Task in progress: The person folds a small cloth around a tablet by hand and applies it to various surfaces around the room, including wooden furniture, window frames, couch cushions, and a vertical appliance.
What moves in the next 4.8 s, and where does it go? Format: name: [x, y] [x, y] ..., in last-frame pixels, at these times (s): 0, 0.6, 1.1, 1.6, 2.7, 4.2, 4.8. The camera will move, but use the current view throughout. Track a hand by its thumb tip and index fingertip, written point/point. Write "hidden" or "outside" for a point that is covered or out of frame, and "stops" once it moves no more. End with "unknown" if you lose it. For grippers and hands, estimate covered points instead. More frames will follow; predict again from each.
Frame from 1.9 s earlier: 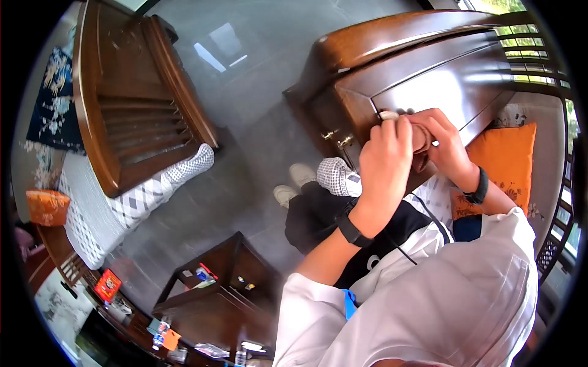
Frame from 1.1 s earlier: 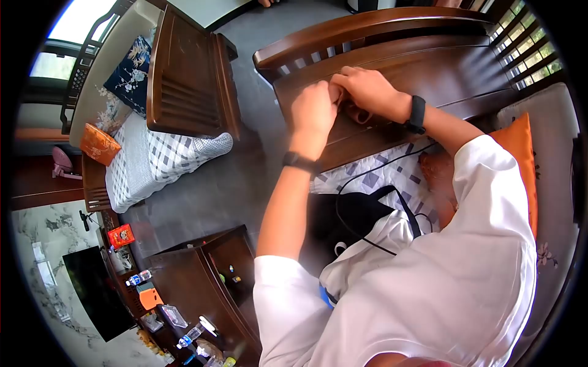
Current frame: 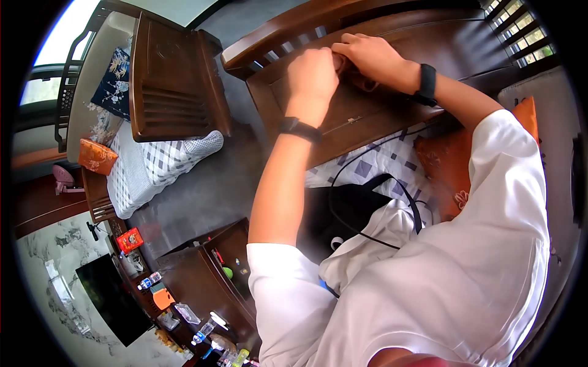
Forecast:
brown cloth with white tag: [345, 67] [393, 108] [439, 65] [436, 71] [398, 121] [286, 98] [355, 101]
left hand: [329, 65]/[327, 62] [375, 105]/[374, 103] [421, 53]/[419, 54] [423, 64]/[421, 65] [378, 121]/[377, 116] [276, 106]/[265, 96] [337, 107]/[334, 101]
right hand: [353, 59]/[341, 52] [403, 109]/[394, 96] [444, 58]/[435, 49] [442, 67]/[434, 59] [403, 116]/[399, 110] [298, 87]/[279, 85] [364, 96]/[353, 91]

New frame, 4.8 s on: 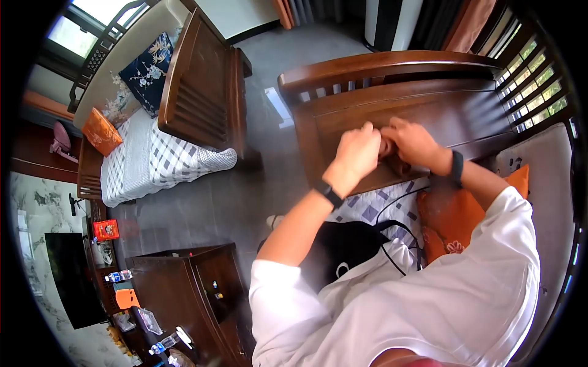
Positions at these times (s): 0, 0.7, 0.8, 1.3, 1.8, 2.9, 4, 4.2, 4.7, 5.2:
brown cloth with white tag: [387, 148] [332, 161] [332, 160] [268, 173] [152, 114] [171, 56] [168, 86] [174, 66] [187, 28] [205, 0]
left hand: [371, 150]/[370, 144] [319, 167]/[317, 163] [319, 165]/[316, 159] [255, 177]/[259, 168] [150, 122]/[153, 106] [165, 62]/[167, 55] [170, 93]/[164, 89] [175, 74]/[169, 70] [188, 30]/[183, 28] [204, 2]/[201, 3]
right hand: [395, 144]/[387, 139] [333, 160]/[324, 153] [336, 157]/[327, 152] [277, 174]/[268, 163] [155, 118]/[153, 100] [176, 59]/[175, 53] [171, 80]/[166, 81] [175, 62]/[171, 63] [189, 27]/[187, 27] outside/[204, 1]

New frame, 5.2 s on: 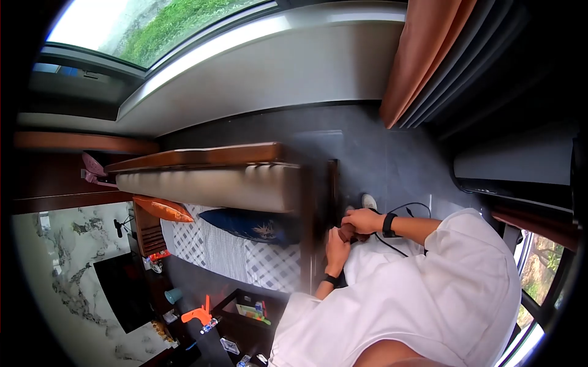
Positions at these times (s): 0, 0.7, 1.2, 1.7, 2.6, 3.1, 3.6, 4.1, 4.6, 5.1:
brown cloth with white tag: [347, 232] [329, 294] [351, 280] [393, 189] [320, 14] [358, 10] [338, 7] [377, 12] [378, 7] [397, 13]
left hand: [346, 235]/[340, 230] [330, 296]/[324, 293] [354, 281]/[346, 280] [391, 194]/[384, 178] [318, 20]/[316, 9] [350, 13]/[353, 7] [332, 8]/[332, 4] [370, 15]/[372, 8] [374, 8]/[373, 4] [393, 14]/[393, 10]
right hand: [352, 226]/[344, 224] [333, 289]/[327, 289] [355, 276]/[349, 275] [403, 187]/[390, 178] [328, 15]/[319, 5] [364, 11]/[357, 4] [344, 9]/[338, 3] [384, 14]/[376, 6] [387, 10]/[381, 4] [406, 17]/[400, 10]

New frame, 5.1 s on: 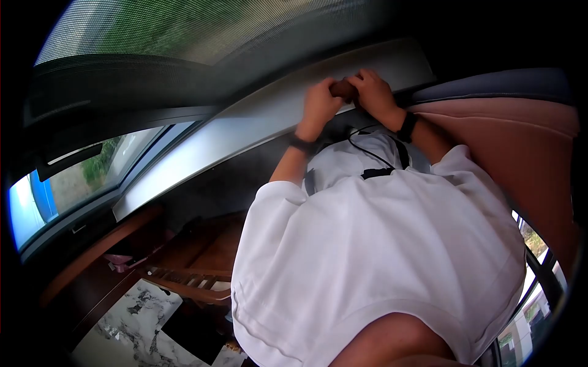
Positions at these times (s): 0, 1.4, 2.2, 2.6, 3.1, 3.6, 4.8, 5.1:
brown cloth with white tag: [345, 90] [437, 70] [464, 72] [495, 166] [498, 237] [551, 249] [541, 225] [552, 223]
left hand: [338, 97]/[338, 84] [423, 72]/[439, 51] [456, 70]/[469, 58] [446, 181]/[452, 170] [492, 234]/[504, 229] [546, 242]/[555, 249] [535, 217]/[545, 222] [548, 215]/[556, 215]
right hand: [359, 90]/[348, 80] [443, 82]/[451, 54] [461, 75]/[472, 61] [465, 194]/[462, 180] [497, 242]/[506, 230] [547, 249]/[553, 255] [538, 228]/[546, 231] [547, 228]/[556, 231]

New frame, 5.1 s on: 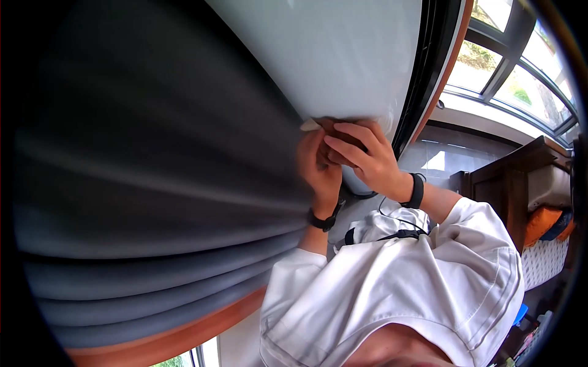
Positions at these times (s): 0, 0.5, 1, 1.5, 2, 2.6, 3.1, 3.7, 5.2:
brown cloth with white tag: [336, 140] [382, 142] [341, 118] [378, 136] [362, 144] [371, 147] [385, 168] hidden hidden
left hand: [335, 144]/[322, 131] [375, 149]/[384, 131] [337, 120]/[322, 104] [370, 145]/[372, 128] [358, 150]/[357, 133] [367, 154]/[367, 140] [384, 175]/[383, 159] unknown
right hand: [345, 154]/[331, 139] [387, 146]/[389, 134] [355, 134]/[342, 118] [381, 140]/[380, 130] [371, 148]/[363, 136] [373, 151]/[373, 141] [391, 168]/[388, 160] unknown

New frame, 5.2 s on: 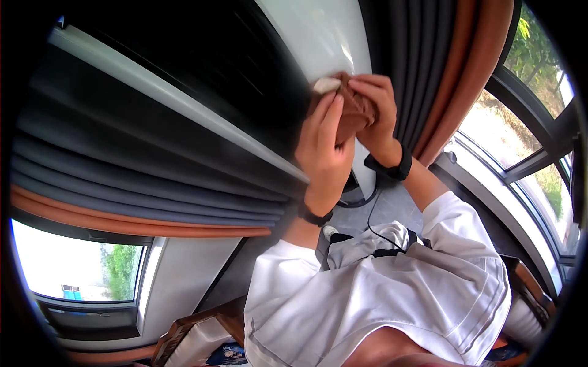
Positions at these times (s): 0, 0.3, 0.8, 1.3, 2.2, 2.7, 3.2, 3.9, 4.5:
brown cloth with white tag: [346, 106] [378, 87] [333, 113] [365, 97] [348, 128] [333, 119] [341, 137] [328, 130] [357, 163]
left hand: [345, 119]/[339, 96] [379, 104]/[380, 77] [332, 127]/[325, 104] [363, 115]/[358, 86] [344, 140]/[342, 122] [329, 131]/[323, 113] [338, 146]/[334, 132] [327, 140]/[318, 125] [353, 169]/[349, 155]
right hand: [355, 97]/[351, 81] [372, 88]/[379, 74] [341, 103]/[333, 90] [360, 94]/[363, 82] [350, 123]/[346, 112] [331, 114]/[328, 102] [338, 134]/[340, 121] [325, 124]/[328, 112] [360, 165]/[355, 152]

